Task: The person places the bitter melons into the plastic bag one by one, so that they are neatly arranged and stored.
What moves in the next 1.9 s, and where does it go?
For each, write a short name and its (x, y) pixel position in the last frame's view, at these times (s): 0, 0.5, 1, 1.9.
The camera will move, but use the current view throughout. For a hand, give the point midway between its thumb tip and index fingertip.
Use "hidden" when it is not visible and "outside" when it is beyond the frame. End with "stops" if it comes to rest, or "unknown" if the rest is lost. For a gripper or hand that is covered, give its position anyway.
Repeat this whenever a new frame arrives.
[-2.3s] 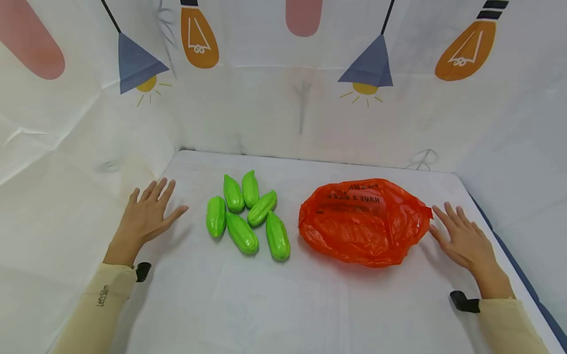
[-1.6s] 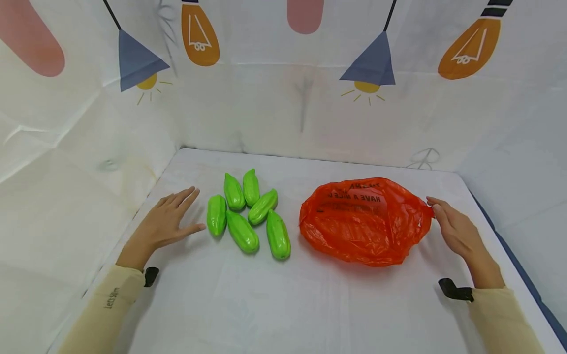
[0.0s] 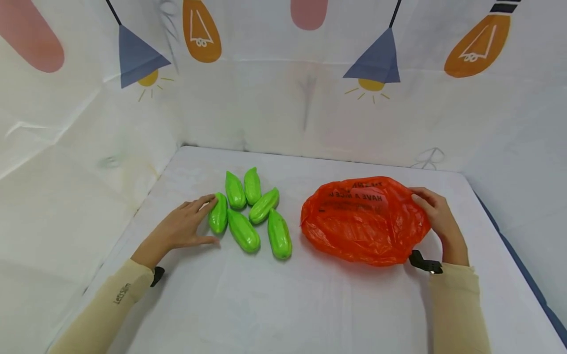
green bitter melon: (218, 213) (219, 213) (219, 213) (239, 194)
left hand: (214, 222) (217, 219) (218, 216) (236, 199)

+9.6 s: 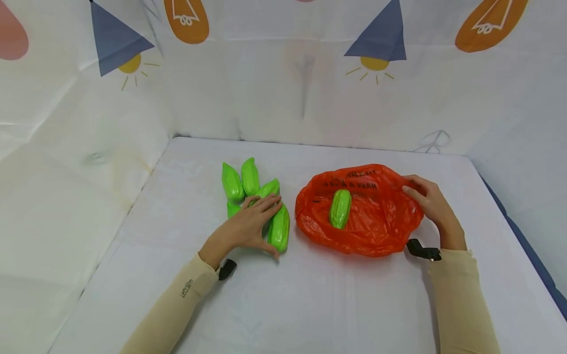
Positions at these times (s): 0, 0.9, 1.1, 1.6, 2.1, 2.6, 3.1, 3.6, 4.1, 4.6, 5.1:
green bitter melon: (279, 228) (279, 224) (279, 224) (281, 223) (283, 223) (291, 217) (312, 194) (366, 193) (383, 207) (377, 208) (372, 214)

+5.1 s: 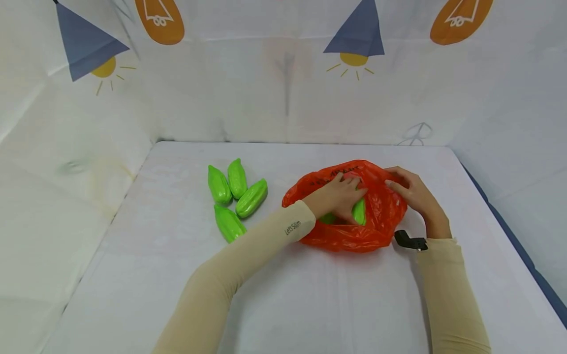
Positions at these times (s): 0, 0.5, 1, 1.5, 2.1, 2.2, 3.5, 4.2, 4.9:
left hand: (370, 209) (368, 210) (371, 207) (381, 197) (367, 193) (364, 196) (304, 193) (246, 186) (223, 186)

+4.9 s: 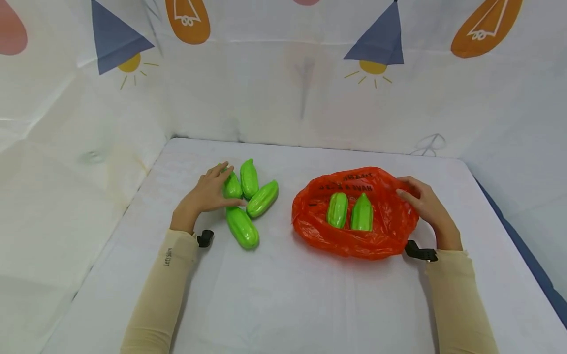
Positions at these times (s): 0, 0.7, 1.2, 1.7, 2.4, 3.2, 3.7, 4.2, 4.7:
green bitter melon: (232, 184) (230, 183) (231, 183) (233, 175) (249, 178) (284, 175) (329, 171) (355, 194) (350, 206)
left hand: (236, 185) (231, 185) (230, 184) (234, 176) (250, 179) (285, 177) (333, 177) (362, 199) (358, 210)

